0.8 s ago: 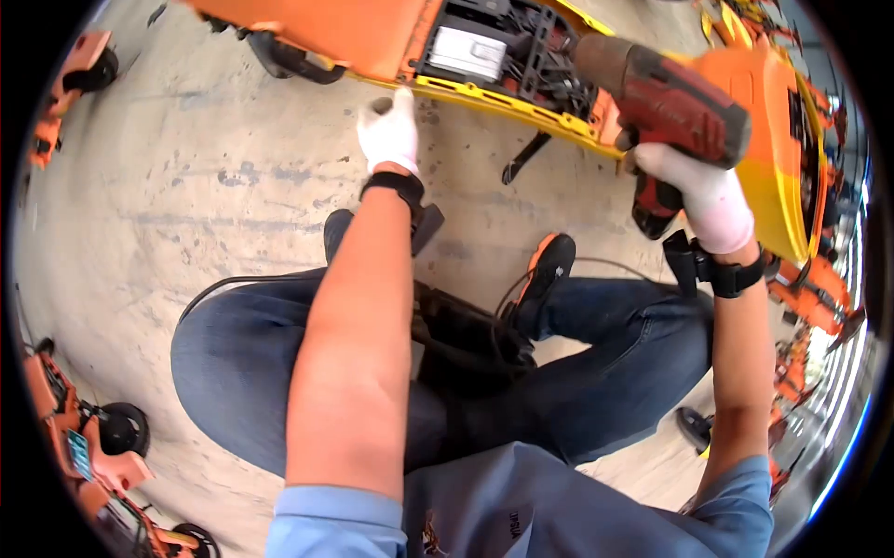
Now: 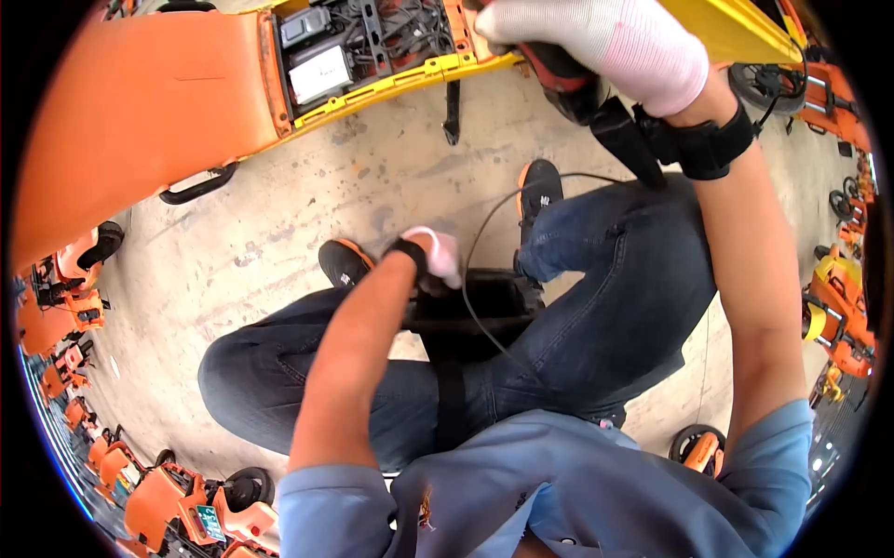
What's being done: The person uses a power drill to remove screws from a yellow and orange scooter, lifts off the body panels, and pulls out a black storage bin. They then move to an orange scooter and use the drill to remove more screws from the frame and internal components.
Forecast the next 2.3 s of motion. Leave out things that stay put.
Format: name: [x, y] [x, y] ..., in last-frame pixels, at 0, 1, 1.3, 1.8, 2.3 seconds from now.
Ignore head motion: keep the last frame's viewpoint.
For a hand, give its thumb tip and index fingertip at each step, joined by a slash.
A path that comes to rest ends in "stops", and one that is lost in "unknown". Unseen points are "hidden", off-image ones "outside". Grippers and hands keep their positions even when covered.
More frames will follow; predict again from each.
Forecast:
red and black power drill: [553, 61] [512, 40] [517, 44] [516, 48] [512, 50]
left hand: [443, 275]/[435, 272] [417, 194]/[417, 193] stops
right hand: [502, 16]/outside [512, 69]/[520, 72] [517, 73]/[524, 73] stops

